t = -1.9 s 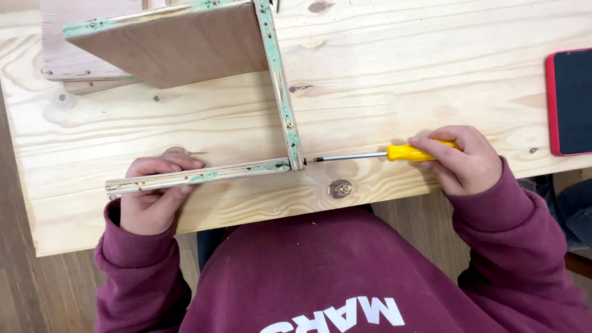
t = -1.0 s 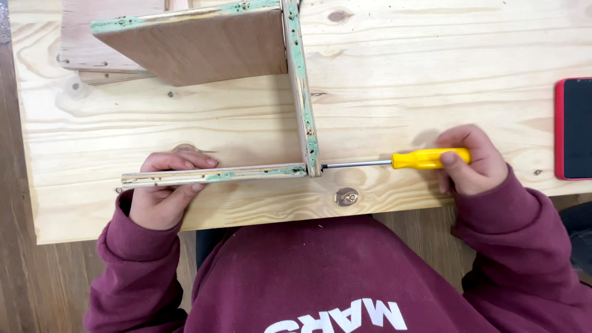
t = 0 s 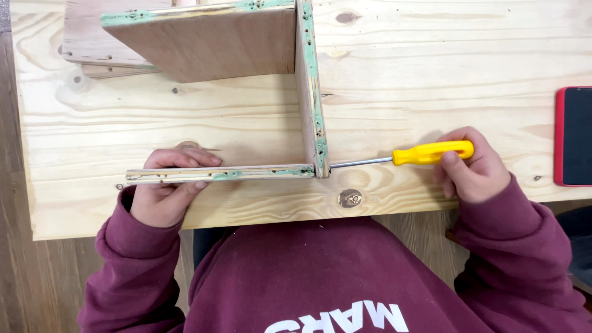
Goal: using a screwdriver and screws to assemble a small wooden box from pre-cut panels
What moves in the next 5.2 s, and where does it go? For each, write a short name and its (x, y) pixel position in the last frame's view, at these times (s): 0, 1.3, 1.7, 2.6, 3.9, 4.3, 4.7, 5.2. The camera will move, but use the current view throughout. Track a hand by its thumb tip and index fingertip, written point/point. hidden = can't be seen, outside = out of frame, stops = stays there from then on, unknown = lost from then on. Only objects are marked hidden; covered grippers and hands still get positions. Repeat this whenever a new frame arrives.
yellow-handled screwdriver: (401, 157) (406, 164) (410, 181) outside (274, 166) (579, 81) (472, 115) (472, 115)
three-sided plywood box frame: (310, 94) (314, 97) (320, 88) (328, 90) (268, 153) (248, 150) stops
square plywood panel with green edges: (94, 39) (94, 39) (94, 39) outside (18, 153) outside outside outside
left hand: (205, 179)/(190, 168) (208, 181)/(193, 170) (193, 180)/(188, 143) (1, 25)/outside (53, 205)/(45, 193) outside outside (346, 36)/outside
right hand: (447, 155)/(446, 144) (453, 161)/(449, 141) (473, 157)/(454, 157) (432, 47)/(469, 10) (288, 174)/(303, 156) (498, 107)/(529, 83) (429, 122)/(459, 68) (486, 26)/outside

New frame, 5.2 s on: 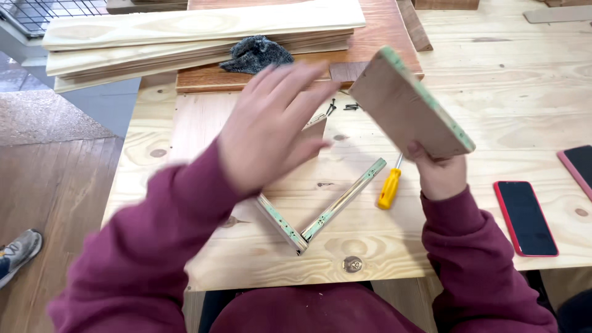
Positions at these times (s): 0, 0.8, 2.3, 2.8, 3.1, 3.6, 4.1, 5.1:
yellow-handled screwdriver: (395, 174) (395, 174) (395, 174) (395, 174) (395, 174) (395, 174) (395, 174) (406, 163)
three-sided plywood box frame: (276, 220) (276, 220) (214, 240) (214, 241) (213, 241) (217, 237) (213, 242) (209, 242)
square plywood panel with green edges: (410, 104) (354, 201) (328, 213) (329, 211) (329, 212) (330, 213) (328, 216) (325, 217)
black screw: (315, 132) (315, 132) (315, 132) (322, 133) (327, 134) (325, 161) stops
left hand: (328, 147)/(334, 87) (216, 251)/(225, 218) (308, 172)/(327, 157) (305, 175)/(322, 157) (303, 178)/(319, 155) (302, 169)/(317, 160) (300, 171)/(316, 162) (296, 167)/(316, 158)
right hand: (413, 143)/(427, 120) (364, 233)/(370, 210) (331, 128)/(327, 128) (317, 127)/(311, 129) (332, 137)/(334, 134) (335, 157)/(333, 159) (345, 150)/(345, 131) (442, 170)/(447, 160)

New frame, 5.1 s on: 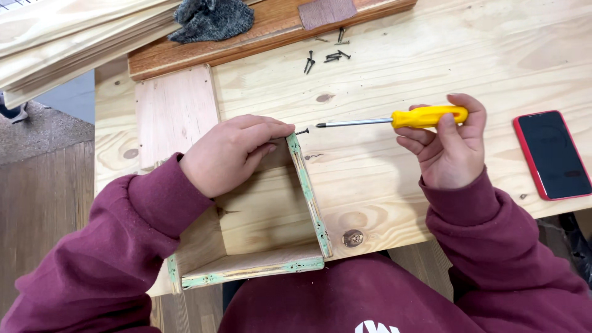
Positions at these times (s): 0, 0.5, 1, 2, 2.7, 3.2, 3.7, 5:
yellow-handled screwdriver: (396, 119) (384, 115) (378, 106) (378, 112) (384, 114) (389, 114) (394, 114) (408, 119)
three-sided plywood box frame: (196, 239) (197, 238) (198, 238) (194, 242) (207, 228) (219, 223) stops
square plywood panel with green edges: (310, 196) (312, 195) (311, 195) (318, 192) (320, 193) (320, 192) (322, 191) (327, 187)
black screw: (302, 131) (302, 131) (303, 133) (312, 129) (312, 129) (314, 128) (317, 127) (322, 125)
left hand: (271, 143)/(292, 129) (273, 148)/(289, 135) (273, 149)/(290, 136) (291, 157)/(297, 132) (295, 146)/(313, 127) (295, 143)/(314, 125) (302, 152)/(314, 124) (294, 135)/(313, 124)
right hand: (447, 115)/(453, 100) (434, 101)/(435, 87) (424, 87)/(419, 77) (427, 88)/(414, 89) (431, 94)/(418, 95) (438, 97)/(426, 96) (446, 99)/(436, 97) (464, 108)/(455, 103)

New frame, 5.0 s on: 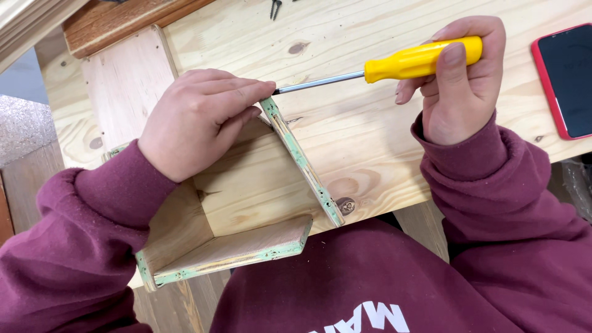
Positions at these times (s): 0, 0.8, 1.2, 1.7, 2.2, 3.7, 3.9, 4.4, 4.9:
yellow-handled screwdriver: (377, 71) (377, 72) (379, 73) (369, 76) (358, 66) (373, 63) (361, 65) (346, 45) (350, 53)
three-sided plywood box frame: (174, 225) (181, 242) (181, 236) (176, 243) (171, 251) (161, 236) (164, 236) (167, 237) (166, 241)
square plywood panel with green edges: (301, 162) (297, 165) (295, 164) (292, 170) (291, 171) (273, 174) stops
black screw: (276, 92) (274, 94) (273, 94) (268, 101) (271, 102) (294, 96) (283, 97) (278, 88) (281, 92)
left hand: (252, 106)/(272, 89) (264, 145)/(284, 144) (272, 143)/(278, 146) (266, 151)/(267, 158) (264, 159)/(274, 156) (217, 148)/(223, 114) (213, 132)/(225, 110) (209, 126)/(216, 96) (211, 131)/(220, 102)
right hand: (458, 43)/(448, 37) (457, 42)/(447, 36) (460, 45)/(452, 38) (447, 50)/(434, 40) (439, 23)/(403, 32) (430, 33)/(416, 31) (408, 44)/(409, 22) (391, 4)/outside (392, 33)/(390, 10)

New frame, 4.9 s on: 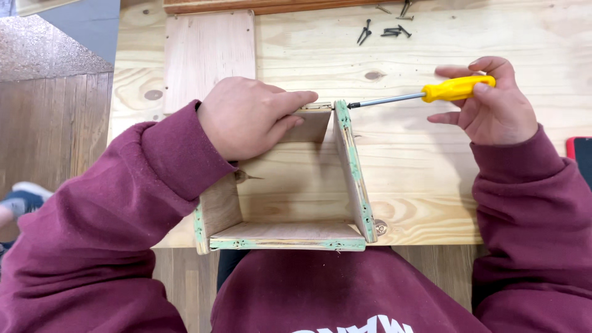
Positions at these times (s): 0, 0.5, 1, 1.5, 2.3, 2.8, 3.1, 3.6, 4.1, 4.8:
yellow-handled screwdriver: (427, 93) (431, 92) (426, 95) (484, 120) (489, 99) (434, 97) (436, 95) (437, 88) (431, 99) (440, 97)
right hand: (474, 89)/(478, 70) (489, 79)/(480, 61) (475, 81)/(462, 72) (446, 121)/(446, 116) (495, 65)/(499, 65) (506, 71)/(496, 74) (514, 69)/(501, 73) (533, 61)/(495, 69) (491, 69)/(474, 101) (496, 74)/(483, 90)

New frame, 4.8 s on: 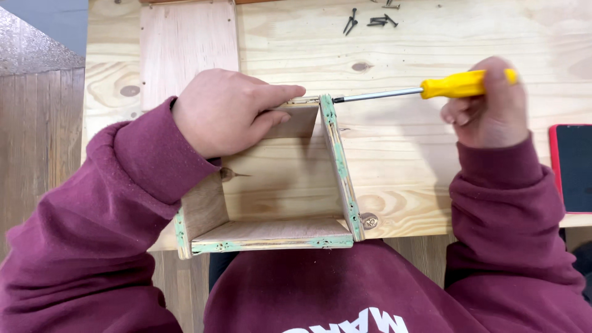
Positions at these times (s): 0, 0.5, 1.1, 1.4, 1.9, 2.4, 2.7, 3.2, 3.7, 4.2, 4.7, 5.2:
yellow-handled screwdriver: (427, 89) (415, 146) (433, 79) (434, 84) (434, 84) (434, 84) (434, 84) (434, 84) (429, 113) (402, 125) (397, 112) (402, 110)
three-sided plywood box frame: (202, 205) (200, 207) (204, 204) (207, 201) (205, 197) (211, 198) (223, 192) (208, 202) (198, 213) (207, 205) (203, 205) (197, 216)
left hand: (282, 113)/(300, 90) (283, 114)/(299, 92) (283, 112)/(298, 89) (281, 110)/(296, 89) (285, 110)/(300, 92) (282, 118)/(300, 94) (277, 115)/(295, 91) (280, 113)/(295, 89) (284, 115)/(302, 91) (279, 115)/(297, 91) (280, 111)/(289, 91) (283, 114)/(279, 99)
right hand: (483, 65)/(470, 82) (470, 109)/(460, 120) (479, 89)/(493, 75) (427, 117)/(449, 96) (400, 17)/(400, 19) (344, 125)/(339, 120) (339, 122)/(340, 123) (407, 93)/(435, 68) (464, 121)/(459, 100) (439, 131)/(431, 111) (431, 113)/(420, 95) (438, 103)/(438, 87)

